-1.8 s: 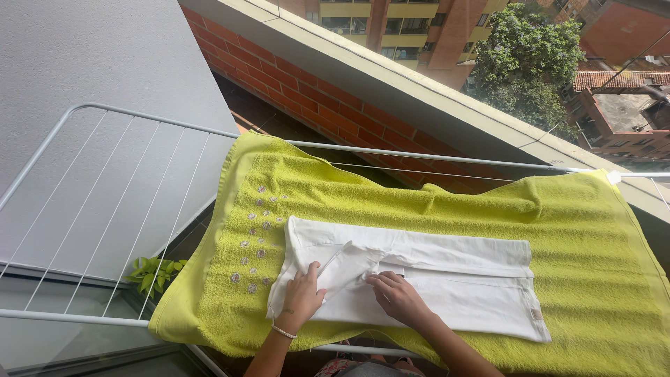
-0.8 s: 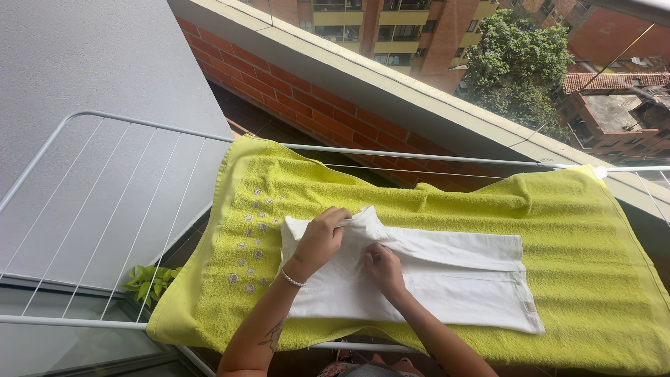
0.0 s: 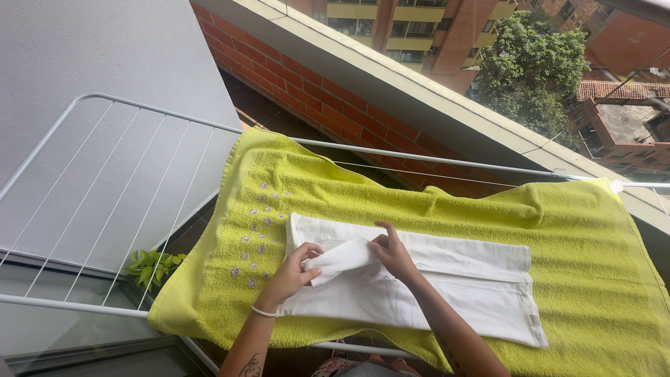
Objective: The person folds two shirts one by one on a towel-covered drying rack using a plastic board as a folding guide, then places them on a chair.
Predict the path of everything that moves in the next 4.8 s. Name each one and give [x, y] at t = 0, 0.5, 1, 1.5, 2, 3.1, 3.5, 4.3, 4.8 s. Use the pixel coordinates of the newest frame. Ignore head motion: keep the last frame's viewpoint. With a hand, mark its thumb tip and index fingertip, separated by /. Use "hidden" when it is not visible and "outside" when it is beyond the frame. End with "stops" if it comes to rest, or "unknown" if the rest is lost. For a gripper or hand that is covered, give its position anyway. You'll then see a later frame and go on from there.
white T-shirt: [408, 281] [405, 282] [404, 284] [402, 279] [400, 282] [395, 288] [395, 286] [383, 285] [346, 273]
left hand: [319, 270]/[320, 252] [320, 291]/[311, 265] [303, 232]/[303, 224] [293, 215]/[299, 219] [289, 221]/[291, 222] [512, 303]/[506, 278] [553, 298]/[530, 267] [442, 243]/[440, 215] [266, 223]/[295, 210]
right hand: [369, 246]/[373, 225] [370, 244]/[370, 228] [390, 230]/[383, 219] [404, 232]/[397, 232] [410, 233]/[404, 231] [535, 292]/[533, 294] [518, 281]/[512, 287] [450, 231]/[449, 215] [303, 240]/[307, 221]

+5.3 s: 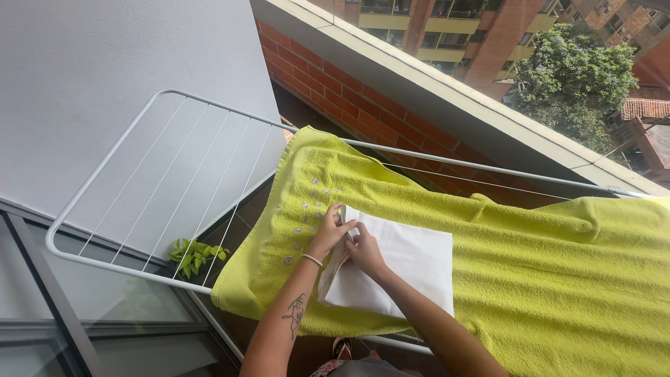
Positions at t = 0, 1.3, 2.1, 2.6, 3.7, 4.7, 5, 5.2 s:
white T-shirt: [392, 267] [391, 274] [389, 276] [395, 278] [421, 268] [570, 253] [490, 280] [484, 294]
left hand: [358, 220]/[342, 203] [406, 251]/[413, 237] [404, 242]/[416, 231] [404, 241]/[413, 229] [393, 199]/[401, 209] [561, 175]/[556, 174] [541, 212]/[531, 215] [527, 244]/[522, 243]
right hand: [344, 240]/[348, 226] [415, 247]/[412, 235] [397, 280]/[397, 253] [345, 320]/[345, 284] [382, 314]/[378, 300] outside/[668, 267] [584, 307]/[577, 298] [561, 334]/[559, 326]

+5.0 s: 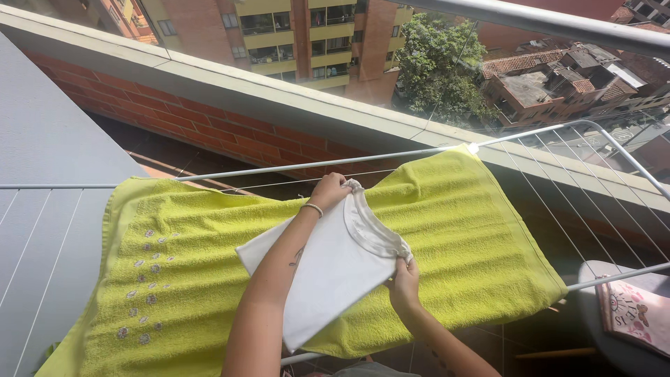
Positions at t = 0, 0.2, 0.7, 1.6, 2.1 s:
white T-shirt: [327, 264] [336, 277] [340, 280] [335, 287] [333, 283]
left hand: [351, 188]/[345, 193] [362, 217]/[354, 218] [365, 221]/[368, 217] [271, 262]/[271, 261] [269, 258]/[268, 257]
right hand: [398, 257]/[394, 251] [401, 285]/[397, 278] [417, 294]/[413, 283] [337, 263]/[331, 241] [286, 312]/[277, 287]

